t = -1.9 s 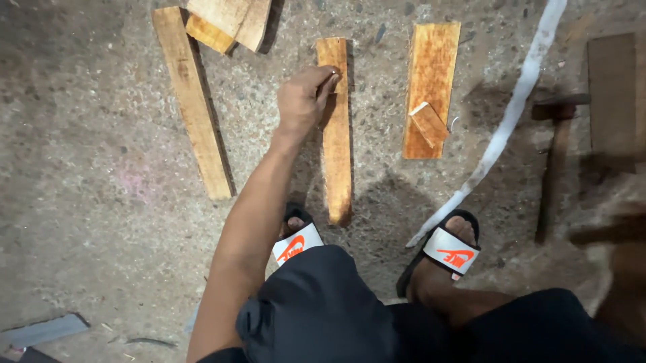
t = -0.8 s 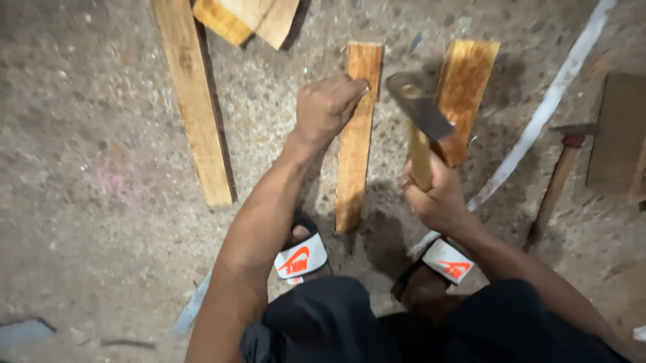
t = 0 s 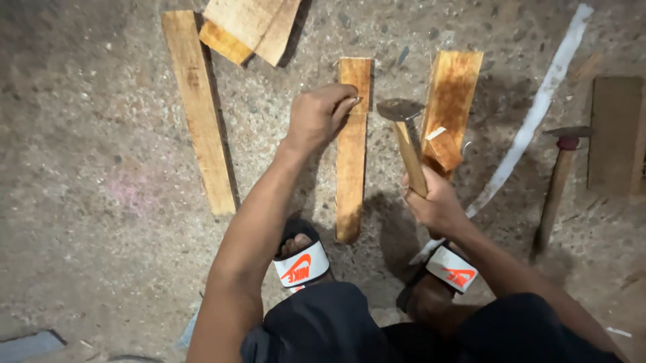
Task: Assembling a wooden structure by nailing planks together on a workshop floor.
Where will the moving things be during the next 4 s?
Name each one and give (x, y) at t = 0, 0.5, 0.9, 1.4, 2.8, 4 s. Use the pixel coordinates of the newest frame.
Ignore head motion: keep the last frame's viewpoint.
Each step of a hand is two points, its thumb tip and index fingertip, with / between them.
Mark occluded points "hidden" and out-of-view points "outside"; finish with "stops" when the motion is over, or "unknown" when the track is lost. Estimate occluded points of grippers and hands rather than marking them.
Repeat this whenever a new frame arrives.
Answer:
hammer with light wooden handle: (410, 156) (405, 166) (384, 171) (379, 161) (540, 213) (445, 124)
left hand: (357, 98)/(355, 89) (353, 67)/(350, 49) (354, 64)/(353, 47) (353, 69)/(351, 54) (354, 63)/(356, 49) (360, 64)/(361, 47)
right hand: (402, 191)/(405, 186) (402, 202)/(404, 196) (406, 193)/(404, 172) (409, 180)/(403, 157) (449, 204)/(439, 189) (420, 171)/(428, 171)

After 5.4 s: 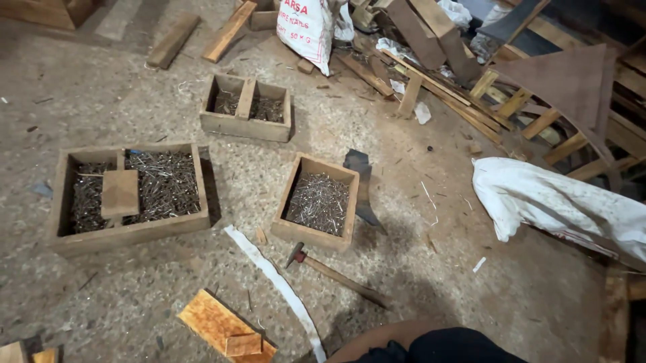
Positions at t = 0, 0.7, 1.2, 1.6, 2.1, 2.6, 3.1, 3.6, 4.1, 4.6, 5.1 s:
hammer with light wooden handle: hidden hidden hidden outside outside outside outside outside outside outside (218, 352)

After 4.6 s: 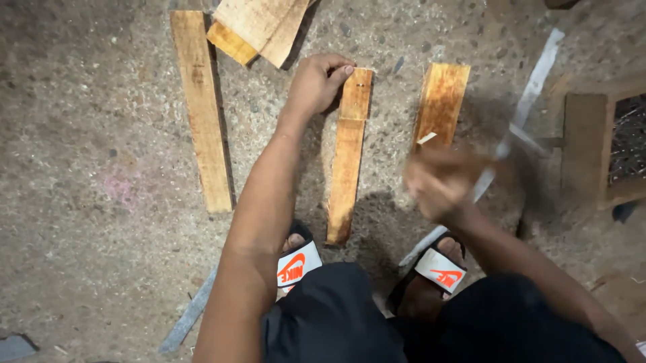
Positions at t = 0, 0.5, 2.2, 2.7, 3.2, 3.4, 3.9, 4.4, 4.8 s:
tapered wooden plank with block on one end: (346, 157) (345, 154) (369, 156) stops
hammer with light wooden handle: (474, 164) (465, 147) (362, 181) (370, 179) (381, 176) (381, 173) (383, 180) (383, 183) (419, 131)
left hand: (351, 70)/(350, 65) (350, 66)/(348, 62) (302, 63)/(308, 62) (296, 72)/(297, 68) (311, 73)/(314, 83) (330, 79)/(325, 82) (351, 64)/(353, 68) (370, 77)/(366, 73) (376, 86)/(369, 81)
right hand: (416, 169)/(414, 173) (418, 163)/(418, 169) (385, 195)/(383, 202) unknown

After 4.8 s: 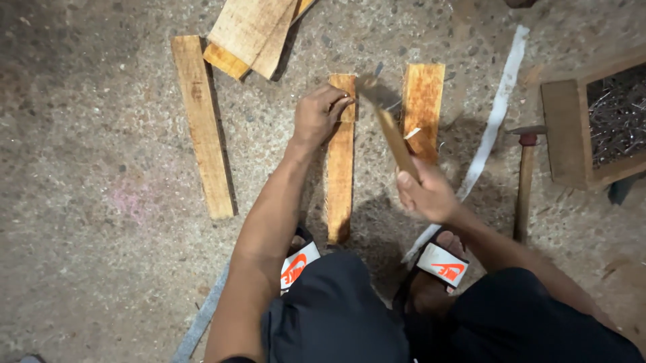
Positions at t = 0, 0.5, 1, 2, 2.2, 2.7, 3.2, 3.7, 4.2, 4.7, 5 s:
tapered wooden plank with block on one end: (340, 159) (336, 161) (333, 160) (328, 166) (328, 162) (326, 158) (332, 164) (324, 159) (327, 154) (306, 161) (300, 161)
hammer with light wooden handle: (395, 139) (476, 129) (494, 131) (471, 161) (388, 152) (394, 144) (448, 172) (449, 201) (442, 198) (424, 172) (363, 74)
left hand: (351, 101)/(345, 97) (346, 101)/(346, 83) (340, 77)/(337, 68) (336, 78)/(335, 68) (338, 82)/(337, 74) (336, 76)/(335, 68) (342, 91)/(327, 75) (317, 116)/(285, 103) (308, 116)/(302, 97) (302, 146)/(288, 152) (301, 144)/(289, 157)
right hand: (400, 176)/(398, 185) (431, 170)/(429, 187) (430, 159)/(421, 173) (432, 192)/(411, 180) (396, 173)/(398, 176) (391, 171)/(395, 180) (449, 206)/(450, 214) (446, 236)/(446, 241) (442, 237)/(443, 237) (439, 207)/(438, 211) (401, 135)/(391, 142)

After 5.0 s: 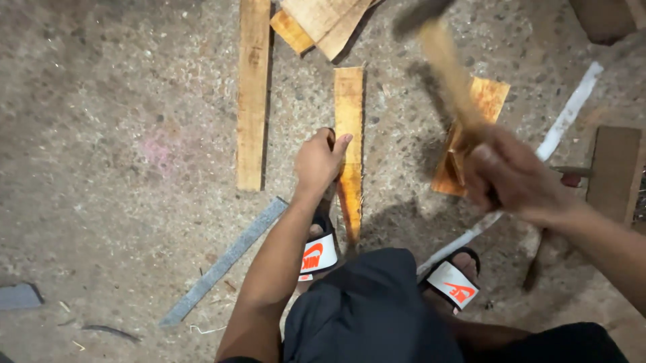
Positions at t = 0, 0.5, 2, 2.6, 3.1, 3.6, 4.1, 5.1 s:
tapered wooden plank with block on one end: (350, 153) (349, 146) (357, 150) (358, 150) (358, 152) (360, 147) (362, 152) (364, 152)
hammer with light wooden handle: (452, 81) (415, 78) (511, 104) (473, 72) (527, 135) (523, 99) (441, 112) (425, 191)
left hand: (349, 136)/(332, 146) (350, 132)/(333, 140) (358, 135)/(339, 145) (359, 135)/(340, 145) (359, 135)/(342, 142) (361, 136)/(344, 145) (363, 135)/(346, 144) (377, 145)/(363, 143)
right hand: (477, 151)/(460, 156) (428, 140)/(424, 149) (415, 149)/(417, 165) (432, 131)/(426, 146) (459, 158)/(440, 154) (473, 145)/(458, 148) (445, 156)/(446, 177) (449, 222)/(455, 224)

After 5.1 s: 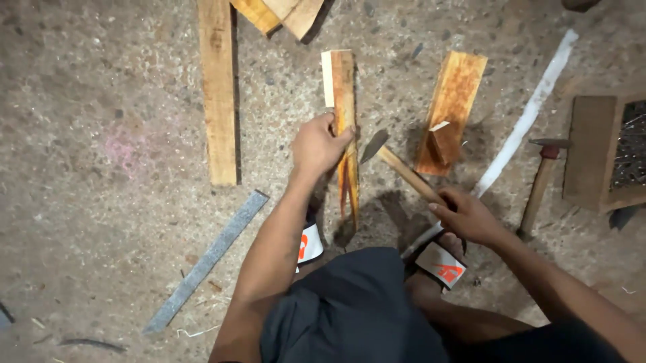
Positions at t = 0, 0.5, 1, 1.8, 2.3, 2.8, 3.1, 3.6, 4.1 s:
tapered wooden plank with block on one end: (343, 139) (384, 144) (393, 147) (332, 137) (337, 144) (313, 115) (324, 117) stops
hammer with light wooden handle: (409, 175) (418, 189) (421, 197) (408, 182) (404, 186) (408, 169) (438, 132) (401, 122) (403, 106)
left hand: (356, 131)/(341, 130) (390, 153)/(375, 157) (396, 154)/(377, 174) (343, 153)/(321, 162) (342, 159)/(323, 171) (325, 132)/(309, 133) (338, 129)/(329, 127) (336, 126)/(329, 123) (336, 124)/(328, 123)
right hand: (433, 205)/(440, 207) (439, 212)/(443, 208) (431, 218)/(435, 211) (430, 216)/(440, 215) (429, 219)/(440, 214) (421, 215)/(425, 215) (444, 187)/(446, 196) (412, 155)/(415, 177) (417, 158)/(417, 172)

